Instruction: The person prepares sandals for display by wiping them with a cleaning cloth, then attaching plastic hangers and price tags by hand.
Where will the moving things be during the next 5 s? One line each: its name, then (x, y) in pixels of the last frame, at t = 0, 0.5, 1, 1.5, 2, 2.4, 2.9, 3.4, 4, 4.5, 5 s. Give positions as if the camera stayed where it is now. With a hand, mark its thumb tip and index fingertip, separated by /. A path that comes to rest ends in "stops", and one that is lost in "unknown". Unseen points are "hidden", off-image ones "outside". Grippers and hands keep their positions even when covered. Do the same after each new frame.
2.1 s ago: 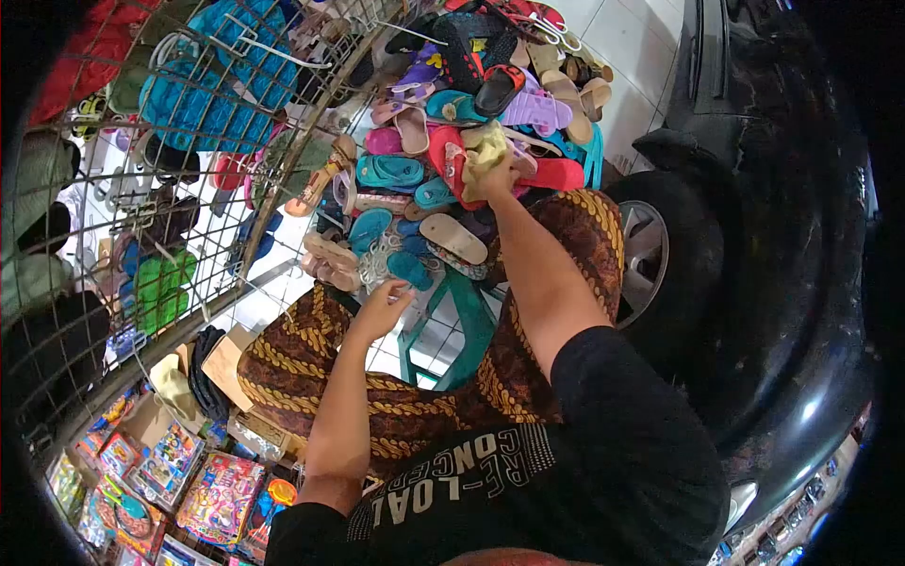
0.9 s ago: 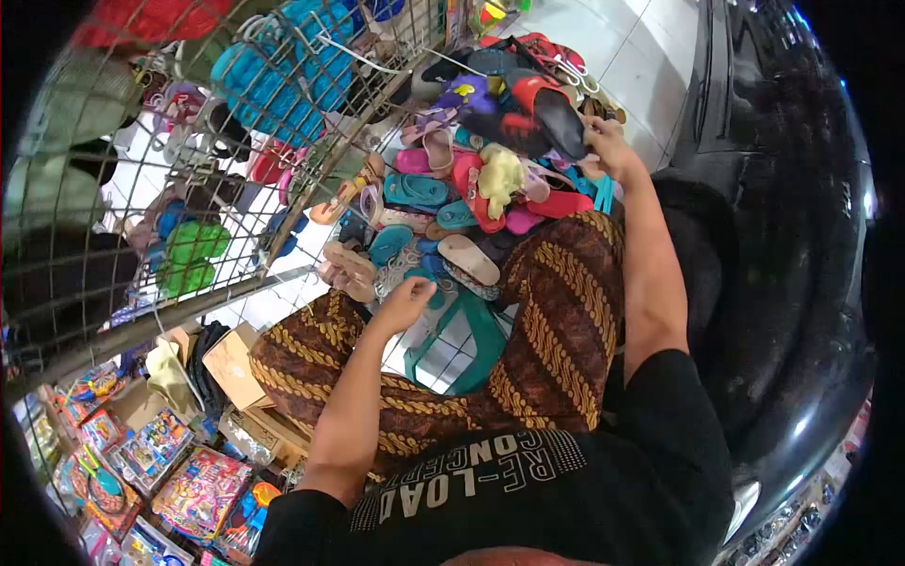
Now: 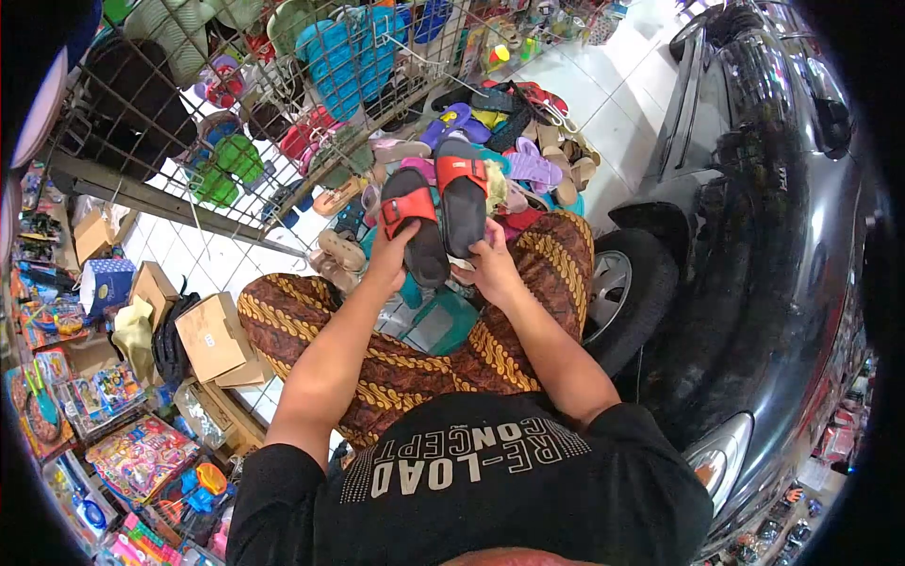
black slide sandal with red strap: (461, 195) (447, 195) (443, 186) (417, 195) (424, 205) (419, 204) (403, 157) (401, 187) (396, 189) (393, 192) (390, 194)
black slide sandal with red strap: (413, 224) (406, 212) (399, 201) (369, 208) (369, 215) (370, 214) (376, 213) (350, 232) (357, 233) (351, 229) (345, 225)
yellow cleaning cloth: (493, 187) (493, 187) (493, 187) (493, 187) (486, 186) (497, 178) (445, 211) (396, 244) (402, 239) (413, 244) (406, 224)
left hand: (416, 222)/(405, 205) (422, 223)/(390, 201) (366, 192)/(409, 189) (354, 187)/(396, 175) (365, 194)/(405, 187) (370, 191)/(411, 185) (377, 181)/(421, 173) (353, 198)/(397, 187) (347, 202)/(387, 187) unknown
right hand: (471, 247)/(479, 220) (451, 245)/(472, 208) (447, 241)/(466, 205) (433, 268)/(438, 217) (479, 184)/(502, 164) (501, 161)/(502, 156) (456, 213)/(479, 179) (400, 284)/(412, 235) (405, 266)/(406, 225) (401, 246)/(402, 219) (390, 222)/(412, 196)

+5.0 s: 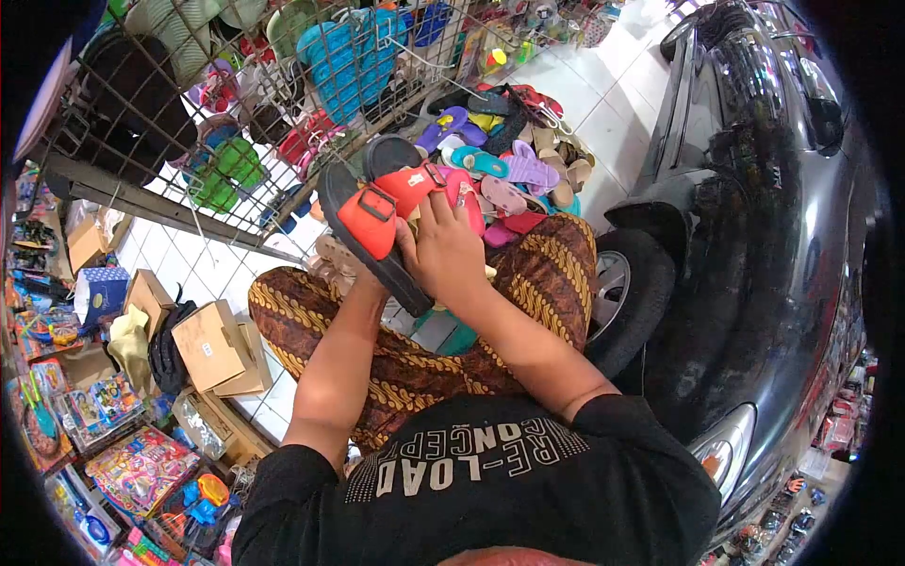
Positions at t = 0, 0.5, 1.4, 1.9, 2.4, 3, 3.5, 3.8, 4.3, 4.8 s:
black slide sandal with red strap: (397, 197) (394, 199) hidden hidden hidden hidden hidden hidden hidden (454, 258)
black slide sandal with red strap: (352, 228) (346, 223) hidden hidden hidden hidden hidden hidden hidden (408, 233)
yellow cleaning cloth: (419, 226) (481, 291) (445, 189) (466, 252) (482, 274) (523, 285) (525, 228) (506, 241) (536, 228) (508, 252)
right hand: (402, 225)/(424, 198) (451, 274)/(446, 261) (424, 205)/(431, 189) (445, 243)/(448, 221) (472, 260)/(454, 225) (512, 269)/(485, 249) (504, 221)/(491, 217) (491, 222)/(484, 218) (486, 260)/(493, 225) (479, 257)/(469, 229)

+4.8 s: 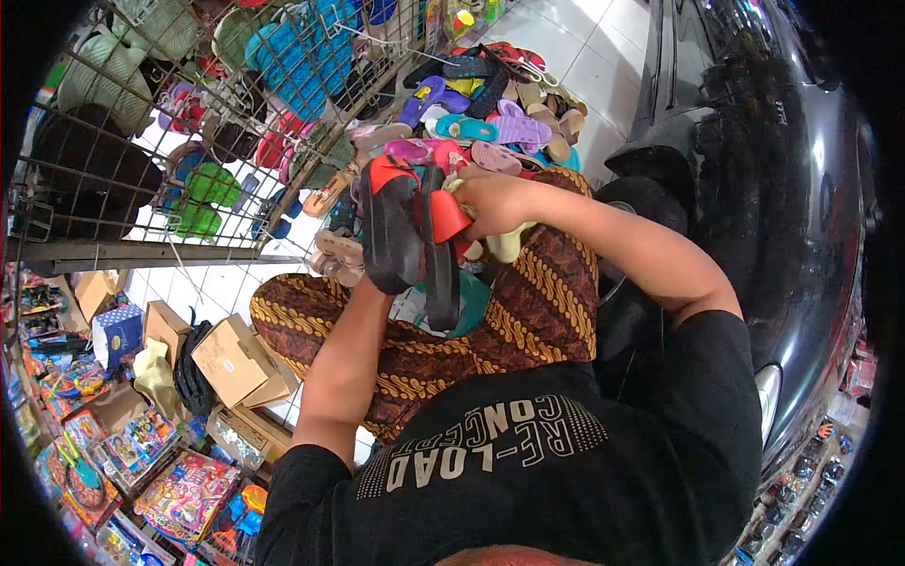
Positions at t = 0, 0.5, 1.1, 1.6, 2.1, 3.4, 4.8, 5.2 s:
black slide sandal with red strap: (443, 241) (445, 230) (444, 215) (441, 234) (418, 201) (407, 218) (377, 201) (399, 203)
black slide sandal with red strap: (390, 224) (389, 222) (384, 281) (394, 287) (399, 284) (402, 302) (391, 289) (405, 301)
yellow cleaning cloth: (498, 226) (473, 184) (464, 146) (473, 185) (441, 235) (483, 239) (440, 290) (426, 230)
left hand: (390, 185)/(436, 187) (386, 198)/(414, 170) (346, 186)/(426, 158) (382, 190)/(448, 189) (374, 188)/(445, 189) (351, 192)/(413, 175) (318, 195)/(389, 165) (342, 200)/(411, 182)
right hand: (469, 236)/(455, 207) (471, 202)/(456, 169) (462, 181)/(460, 154) (450, 206)/(439, 156) (438, 244)/(438, 219) (491, 187)/(465, 193) (429, 288)/(431, 273) (386, 258)/(417, 226)

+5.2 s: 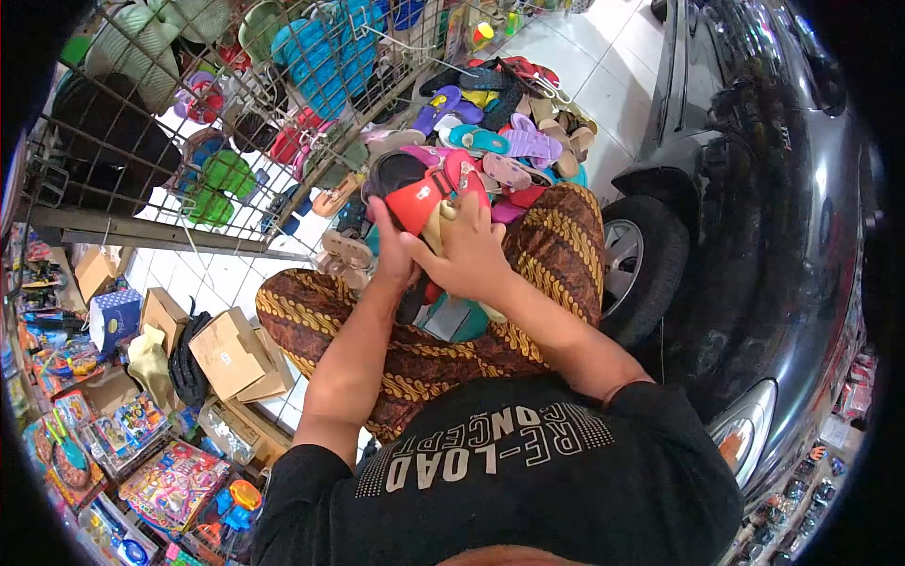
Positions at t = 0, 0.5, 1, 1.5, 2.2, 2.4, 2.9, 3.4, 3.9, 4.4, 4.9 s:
black slide sandal with red strap: (417, 205) (433, 214) (395, 209) (389, 213) (424, 212) (439, 195) (479, 162) (464, 166) (436, 180) (435, 187) (425, 179)
black slide sandal with red strap: (417, 301) (424, 305) (405, 292) (398, 292) (421, 283) (406, 247) (405, 202) (414, 209) (384, 221) (388, 221) (374, 215)
yellow cleaning cloth: (443, 233) (479, 267) (474, 280) (466, 271) (468, 273) (459, 282) (482, 274) (519, 248) (487, 264) (504, 275) (518, 223)
left hand: (361, 197)/(430, 186) (391, 202)/(446, 195) (335, 187)/(408, 170) (331, 189)/(400, 168) (374, 186)/(412, 183) (379, 191)/(381, 181) (431, 230)/(409, 192) (387, 216)/(393, 179) (322, 201)/(369, 175) (329, 202)/(369, 172) (313, 200)/(357, 167)
right hand: (403, 257)/(433, 228) (419, 225)/(462, 201) (474, 283)/(461, 247) (471, 241)/(464, 220) (443, 247)/(430, 225) (467, 226)/(445, 221) (508, 203)/(480, 201) (498, 211)/(492, 174) (467, 218)/(462, 184) (454, 233)/(466, 192) (504, 196)/(499, 197)

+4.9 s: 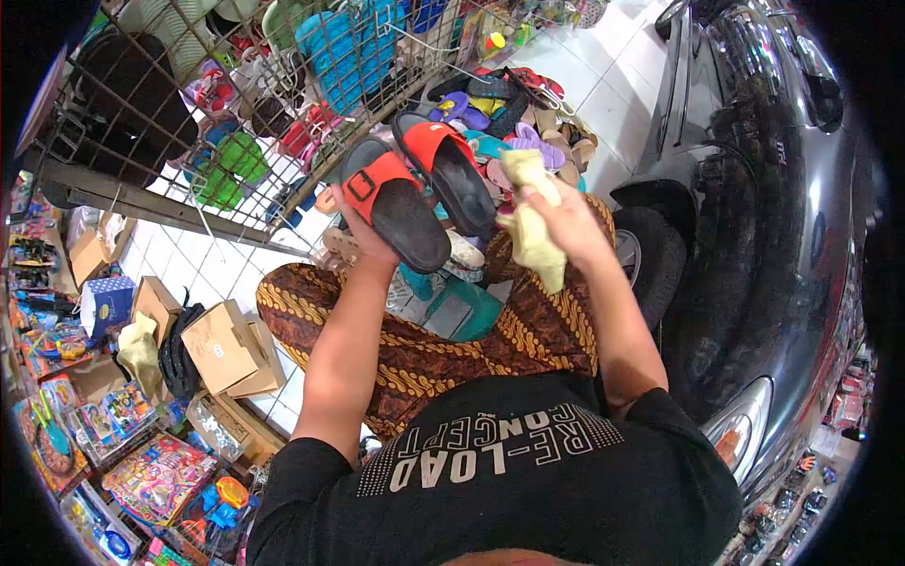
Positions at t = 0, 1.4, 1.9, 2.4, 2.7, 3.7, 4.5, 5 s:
black slide sandal with red strap: (445, 173) (418, 156) (428, 162) (440, 169) (446, 151) (457, 148) (440, 148) (452, 159)
black slide sandal with red strap: (393, 204) (374, 198) (384, 200) (399, 216) (409, 216) (410, 230) (401, 214) (410, 205)
yellow cleaning cloth: (533, 219) (424, 230) (434, 226) (458, 280) (479, 229) (447, 183) (484, 216) (455, 219)
left hand: (332, 186)/(380, 156) (314, 201)/(364, 166) (332, 198)/(387, 170) (333, 198)/(380, 164) (347, 193)/(407, 169) (377, 198)/(424, 171) (337, 190)/(405, 151) (358, 190)/(407, 164)
right hand: (521, 192)/(515, 194) (404, 263)/(398, 246) (421, 252)/(426, 232) (469, 300)/(472, 290) (479, 238)/(483, 220) (419, 202)/(428, 191) (476, 238)/(479, 218) (429, 242)/(442, 228)

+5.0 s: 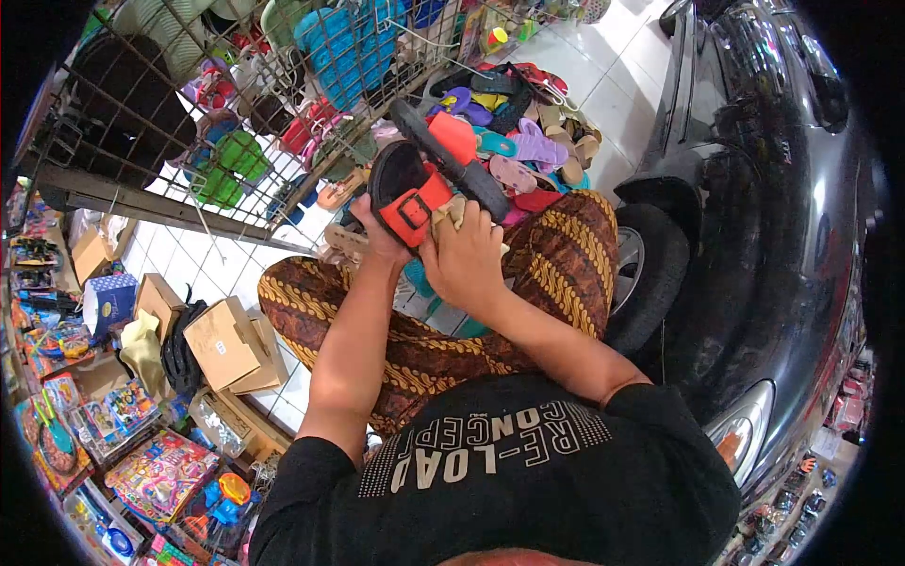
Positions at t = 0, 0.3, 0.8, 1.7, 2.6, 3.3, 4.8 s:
black slide sandal with red strap: (452, 156) (449, 158) (449, 160) (470, 189) (434, 182) (431, 188) (413, 190)
black slide sandal with red strap: (410, 202) (413, 209) (406, 213) (420, 218) (401, 229) (399, 236) (380, 226)
yellow cleaning cloth: (455, 216) (449, 227) (427, 240) (438, 250) (529, 238) (512, 206) (506, 165)
left hand: (357, 188)/(406, 162) (361, 188)/(413, 160) (356, 194)/(414, 166) (393, 213)/(438, 178) (352, 189)/(395, 167) (368, 183)/(418, 164) (340, 204)/(355, 195)
right hand: (429, 240)/(442, 226) (429, 255)/(434, 233) (398, 279)/(411, 222) (414, 265)/(435, 238) (529, 212)/(517, 204) (515, 170)/(507, 163) (425, 237)/(422, 216)

